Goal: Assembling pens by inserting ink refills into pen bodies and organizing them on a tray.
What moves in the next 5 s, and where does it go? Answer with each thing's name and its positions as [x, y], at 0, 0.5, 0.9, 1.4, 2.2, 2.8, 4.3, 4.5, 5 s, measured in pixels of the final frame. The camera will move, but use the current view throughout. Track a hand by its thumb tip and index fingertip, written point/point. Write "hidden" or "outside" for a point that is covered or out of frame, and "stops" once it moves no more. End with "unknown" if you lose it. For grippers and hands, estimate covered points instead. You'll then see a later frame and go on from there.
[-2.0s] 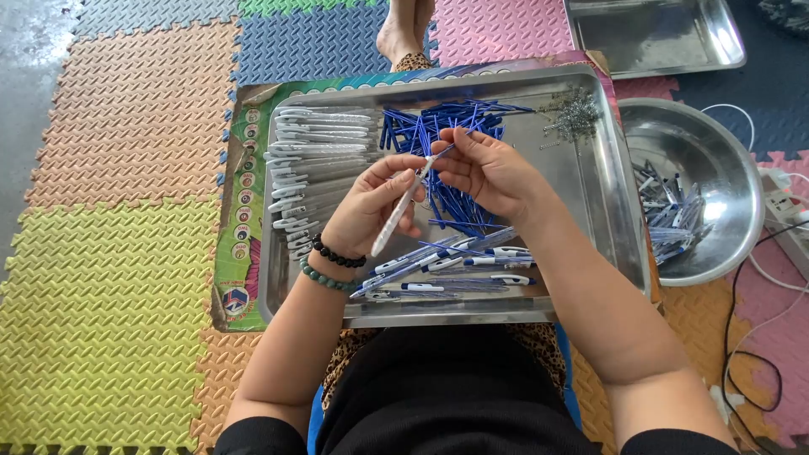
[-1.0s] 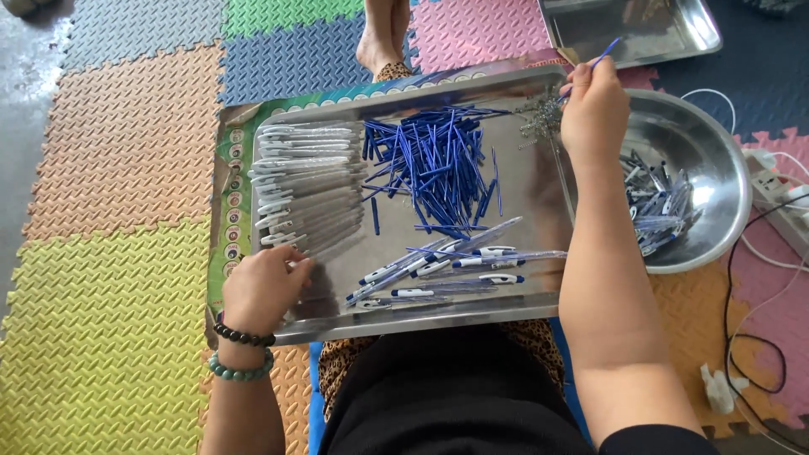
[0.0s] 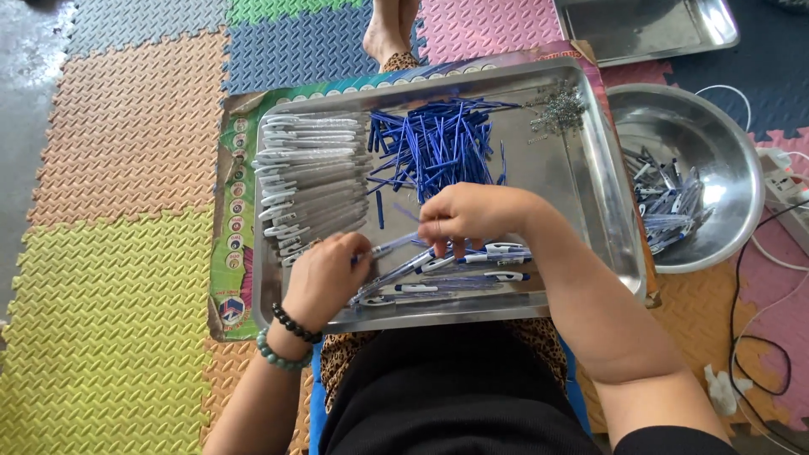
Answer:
white and clear pen body: [389, 246] [370, 196] [409, 195] [407, 195] [405, 191] [423, 213] [402, 213] [397, 212] [401, 227]
thin blue ink refill: [418, 220] [438, 175] [455, 136] [445, 160] [427, 196] [462, 159] hidden hidden hidden
left hand: [368, 260]/[364, 252] [353, 168]/[365, 150] [413, 195]/[400, 144] [410, 191]/[392, 147] [406, 187]/[379, 148] [427, 209]/[416, 171] [401, 187]/[408, 176] [397, 187]/[400, 187] [403, 193]/[409, 186]
right hand: [425, 231]/[431, 248] [438, 149]/[436, 165] [423, 164]/[433, 149] [410, 182]/[417, 174] [401, 187]/[408, 188] [417, 156]/[424, 168] [424, 153]/[419, 178] [418, 167]/[411, 180] [425, 157]/[414, 163]

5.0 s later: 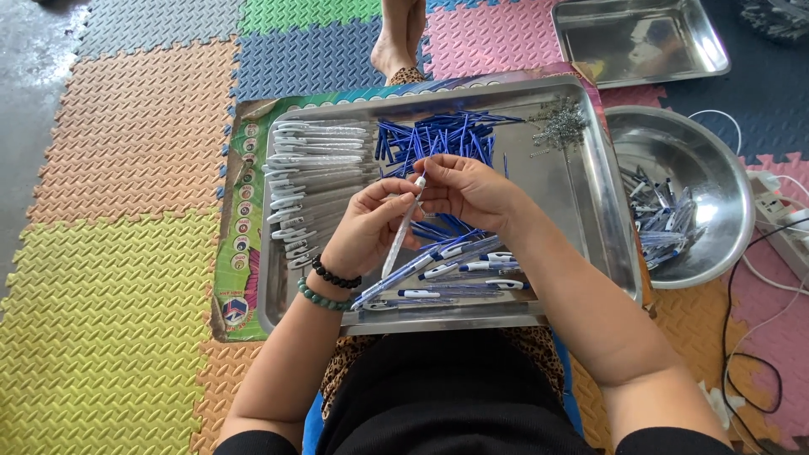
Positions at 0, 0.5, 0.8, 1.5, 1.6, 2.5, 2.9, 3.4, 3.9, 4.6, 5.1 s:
white and clear pen body: hidden [339, 270] [339, 270] [336, 245] [337, 246] hidden hidden hidden hidden hidden hidden
white and clear pen body: [403, 227] [390, 189] [335, 224] [328, 228] [328, 228] hidden hidden hidden hidden hidden hidden
white and clear pen body: [394, 276] [394, 276] [394, 276] [394, 276] [394, 276] [420, 218] [419, 184] stops
thin blue ink refill: hidden [522, 99] [601, 73] [613, 63] [610, 61] [500, 101] [485, 127] [461, 149] [457, 155] [459, 162] [454, 164]
left hand: [407, 194]/[412, 187] [364, 203]/[371, 176] [320, 237]/[307, 235] [314, 266]/[319, 260] [324, 266]/[324, 255] [420, 230]/[432, 196] [414, 176]/[413, 147] [416, 180]/[406, 144] stops
right hand: [430, 160]/[418, 166] [518, 94]/[511, 99] [587, 76]/[586, 81] [602, 68]/[599, 72] [596, 65]/[592, 69] [468, 119]/[474, 102] [445, 132]/[454, 128] [419, 165]/[433, 155] stops

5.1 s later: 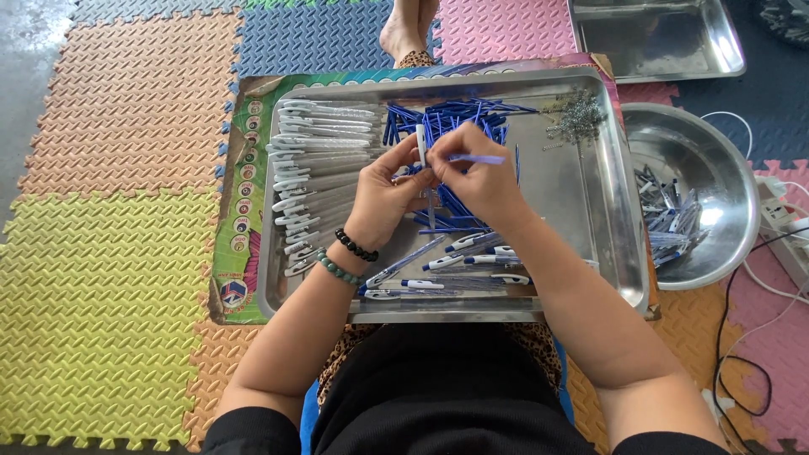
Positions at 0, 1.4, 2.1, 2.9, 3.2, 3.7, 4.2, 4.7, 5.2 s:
white and clear pen body: [427, 177] [437, 210] [433, 201] [380, 176] [390, 182] [392, 188] [396, 191] [396, 190] [386, 182]
thin blue ink refill: [468, 158] hidden hidden [442, 149] [453, 151] [451, 145] [456, 143] stops
left hand: [430, 173]/[416, 135] [442, 202]/[443, 153] [437, 190]/[436, 148] [392, 151]/[405, 156] [401, 158]/[413, 161] [404, 161]/[413, 161] [405, 163]/[416, 163] [405, 164]/[416, 164] [395, 156]/[406, 158]
right hand: [432, 158]/[442, 151] [464, 127]/[467, 133] [445, 139]/[443, 155] [468, 132]/[461, 128] [452, 141]/[439, 132] [451, 139]/[434, 137] [456, 134]/[441, 136] [456, 139]/[445, 136] [460, 135]/[450, 132]

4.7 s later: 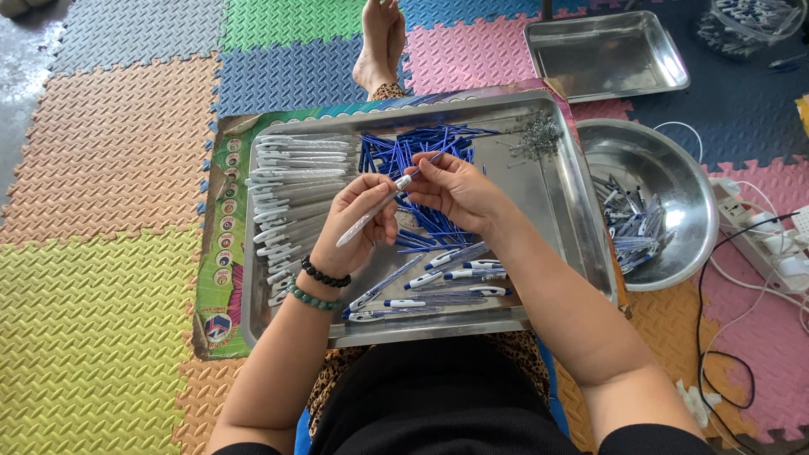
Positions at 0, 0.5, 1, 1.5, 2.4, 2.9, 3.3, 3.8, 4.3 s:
white and clear pen body: [374, 211] [363, 203] [361, 202] [366, 188] [303, 222] hidden hidden hidden hidden
white and clear pen body: [384, 283] [384, 283] [384, 283] [384, 283] [384, 283] [384, 283] [388, 281] [388, 190] [393, 195]
thin blue ink refill: [427, 163] [428, 163] [426, 165] [421, 174] [555, 103] [525, 113] [497, 122] [472, 136] [439, 165]
left hand: [380, 185]/[391, 185] [370, 179]/[381, 181] [370, 180]/[382, 181] [362, 176]/[385, 181] [297, 242]/[282, 240] [356, 293]/[344, 284] [362, 300]/[356, 291] [385, 160]/[388, 151] [396, 194]/[389, 159]
right hand: [428, 160]/[417, 158] [431, 156]/[421, 154] [422, 167]/[408, 160] [412, 184]/[399, 182] [540, 129]/[533, 131] [516, 113]/[514, 120] [474, 126]/[470, 129] [434, 142]/[440, 137] [406, 177]/[413, 168]

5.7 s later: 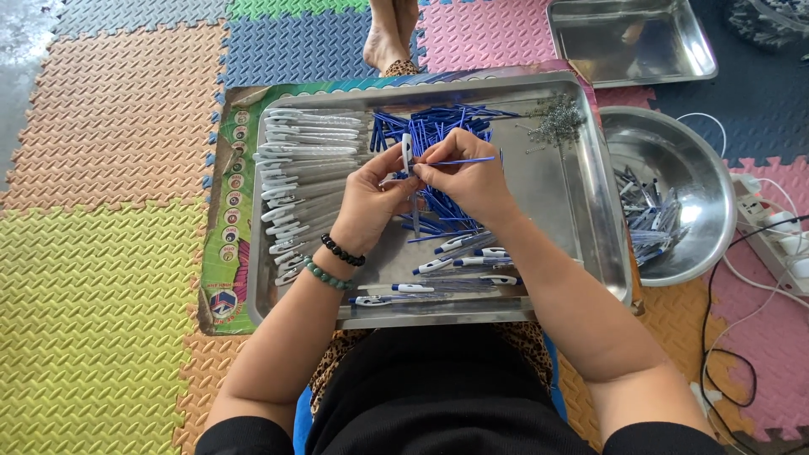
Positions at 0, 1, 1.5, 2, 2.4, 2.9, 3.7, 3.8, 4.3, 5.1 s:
white and clear pen body: [412, 183] [415, 186] [431, 204] [428, 214] [420, 211] [416, 205] [381, 183] [381, 182] [391, 143] [323, 121]
thin blue ink refill: [455, 162] [477, 147] [473, 146] [497, 136] hidden hidden [432, 155] [433, 154] hidden hidden
left hand: [416, 180]/[406, 143] [422, 181]/[406, 142] [437, 208]/[433, 168] [434, 212]/[433, 162] [424, 191]/[427, 158] [416, 177]/[423, 160] [391, 155]/[407, 157] [390, 154]/[406, 158] [392, 168]/[410, 165] [328, 163]/[323, 137]
right hand: [419, 173]/[430, 166] [433, 143]/[450, 146] [439, 141]/[444, 153] [461, 131]/[465, 139] [449, 126]/[453, 104] [434, 146]/[417, 173] [448, 135]/[430, 142] [453, 133]/[435, 139] [437, 148]/[423, 162] [423, 195]/[419, 186]

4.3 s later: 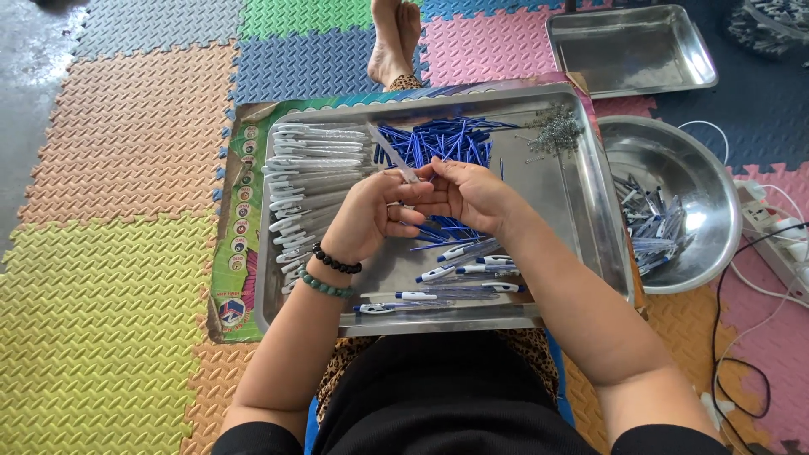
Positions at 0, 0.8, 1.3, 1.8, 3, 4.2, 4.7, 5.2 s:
white and clear pen body: [393, 154] [328, 134] [320, 191] hidden hidden hidden hidden hidden
white and clear pen body: [450, 268] [450, 268] [450, 268] [450, 268] [406, 196] [409, 194] [426, 210] [429, 231]
thin blue ink refill: hidden hidden hidden hidden [467, 151] [448, 186] [476, 163] [530, 134]
left hand: [394, 178]/[412, 175] [333, 174]/[328, 149] [287, 211]/[299, 201] [399, 273]/[398, 264] [410, 190]/[403, 160] [417, 191]/[399, 157] [433, 212]/[426, 179] [437, 232]/[441, 195]
right hand: [438, 159]/[424, 172] [425, 204]/[421, 195] [406, 219]/[409, 213] [542, 126]/[550, 124] [427, 163]/[435, 158] [412, 189]/[419, 183] [429, 157]/[433, 167] [489, 111]/[480, 114]

